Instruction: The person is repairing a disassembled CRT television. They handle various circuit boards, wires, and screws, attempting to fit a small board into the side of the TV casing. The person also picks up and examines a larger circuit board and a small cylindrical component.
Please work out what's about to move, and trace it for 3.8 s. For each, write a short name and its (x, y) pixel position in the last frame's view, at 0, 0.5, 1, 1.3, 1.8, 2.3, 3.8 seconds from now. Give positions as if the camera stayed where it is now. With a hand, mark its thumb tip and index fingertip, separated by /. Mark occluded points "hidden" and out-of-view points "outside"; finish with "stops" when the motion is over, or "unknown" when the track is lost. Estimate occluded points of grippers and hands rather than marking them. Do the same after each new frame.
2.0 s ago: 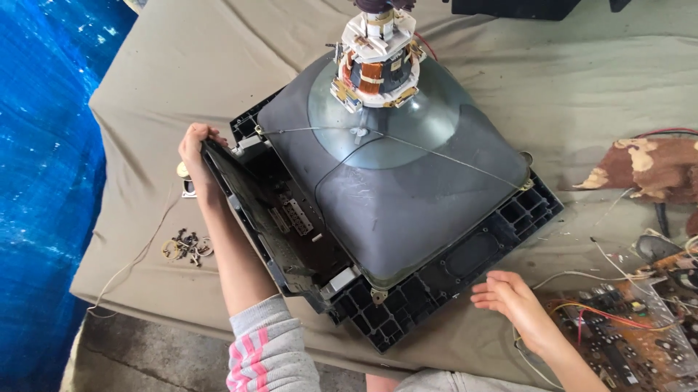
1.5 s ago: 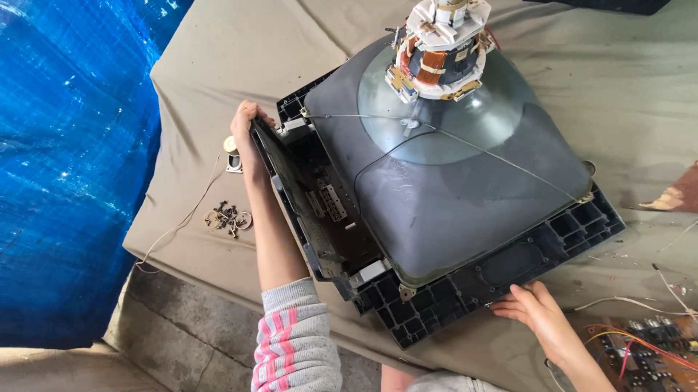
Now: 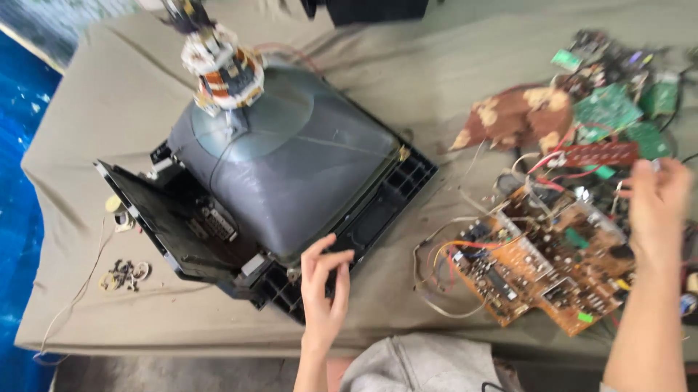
small reddish-brown button circuit board with wires: (601, 154) (640, 163) outside (458, 234) (368, 213) (361, 210) (194, 209)
left hand: (340, 266)/(351, 258) (360, 269)/(372, 263) (379, 256)/(392, 249) (402, 301)/(398, 236) (349, 285)/(371, 260) (332, 258)/(319, 245) (182, 270)/(155, 254)
right hand: (645, 164)/(659, 160) outside outside (485, 215)/(466, 210) (368, 198)/(364, 179) (352, 257)/(342, 241) (189, 218)/(189, 215)

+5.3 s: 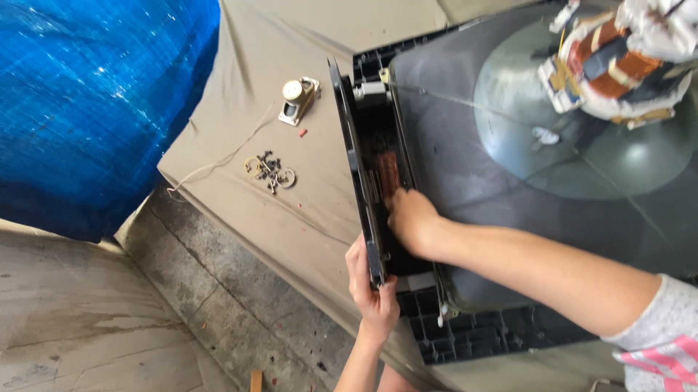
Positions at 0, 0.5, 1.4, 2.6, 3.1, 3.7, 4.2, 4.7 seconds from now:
small reddish-brown button circuit board with wires: (388, 177) (393, 192) (437, 312) outside outside outside outside (476, 313)
left hand: (385, 280)/(364, 241) (383, 277)/(360, 239) (389, 328)/(339, 313) outside outside outside/(469, 386) outside/(459, 356) (391, 301)/(354, 293)
right hand: (399, 223)/(399, 226) (395, 237)/(398, 246) (518, 325)/(478, 318) outside outside outside outside (521, 354)/(512, 346)

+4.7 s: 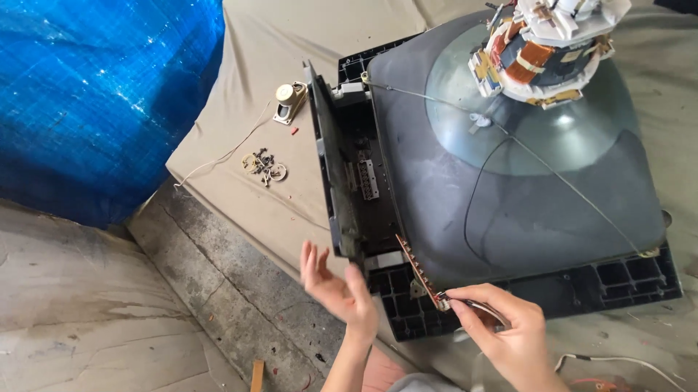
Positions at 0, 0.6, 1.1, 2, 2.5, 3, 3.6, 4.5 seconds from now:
small reddish-brown button circuit board with wires: (420, 271) (437, 269) (426, 323) (364, 171) (369, 170) (363, 167) stops
left hand: (349, 263)/(315, 254) (419, 271)/(426, 262) (423, 315)/(426, 304) (333, 246)/(308, 217) (339, 243)/(321, 216) (344, 244)/(325, 220) (346, 246)/(328, 221) (343, 240)/(326, 215)
right hand: (456, 305)/(448, 299) (456, 289)/(450, 284) (440, 302)/(430, 290) (363, 137)/(356, 138) (361, 144)/(348, 130) (356, 136)/(346, 132) (356, 129)/(343, 135) (359, 139)/(347, 139)

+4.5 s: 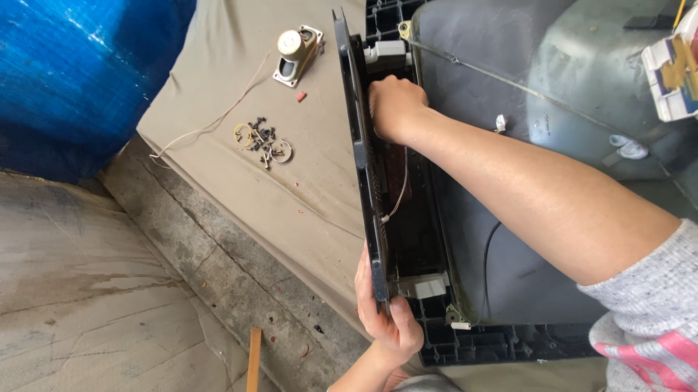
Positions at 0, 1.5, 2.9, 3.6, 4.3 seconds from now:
small reddish-brown button circuit board with wires: (395, 167) outside (446, 335) (393, 185) (390, 182)
left hand: (396, 302)/(370, 262) outside outside (372, 344)/(361, 292) (365, 332)/(372, 289)
right hand: (396, 124)/(379, 122) outside outside/(491, 370) (406, 188)/(401, 199) (401, 199)/(390, 155)

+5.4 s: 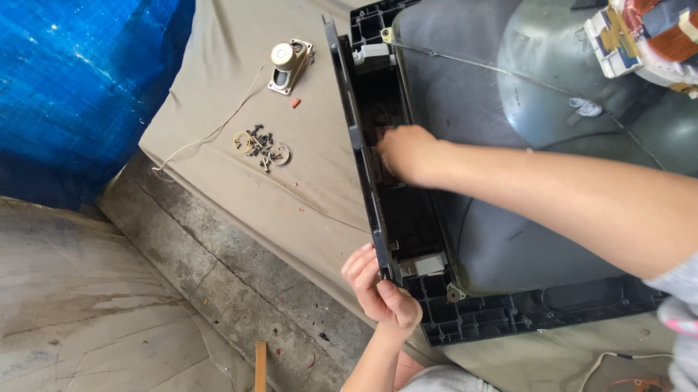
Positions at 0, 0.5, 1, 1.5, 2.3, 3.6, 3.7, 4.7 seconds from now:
small reddish-brown button circuit board with wires: (385, 152) (391, 159) (392, 178) (392, 174) (403, 167) (397, 177) (397, 177) (394, 164)
right hand: (395, 157)/(394, 165) (407, 203)/(411, 203) (414, 199)/(418, 223) (410, 196)/(404, 189) (410, 204)/(407, 186) (417, 211)/(405, 190) (416, 210)/(406, 189) (417, 195)/(403, 171)

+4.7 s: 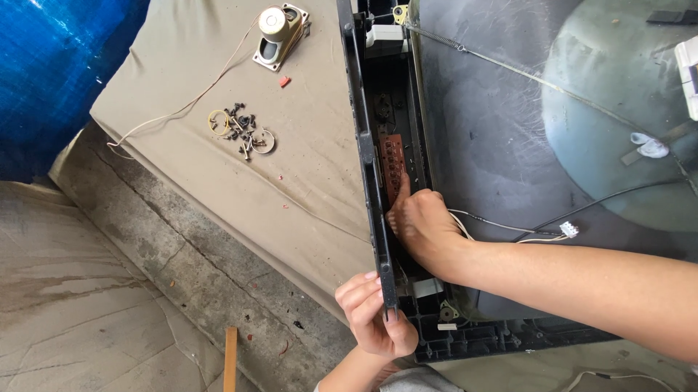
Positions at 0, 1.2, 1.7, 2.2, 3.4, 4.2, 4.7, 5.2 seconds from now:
small reddish-brown button circuit board with wires: (393, 168) (389, 168) (392, 173) (404, 177) outside outside outside outside
left hand: (387, 312)/(386, 292) (385, 312)/(383, 293) (387, 312)/(385, 293) (392, 318)/(386, 294) outside outside outside outside
right hand: (416, 206)/(402, 177) (411, 204)/(400, 175) (413, 214)/(400, 186) (435, 216)/(426, 214) outside outside outside outside

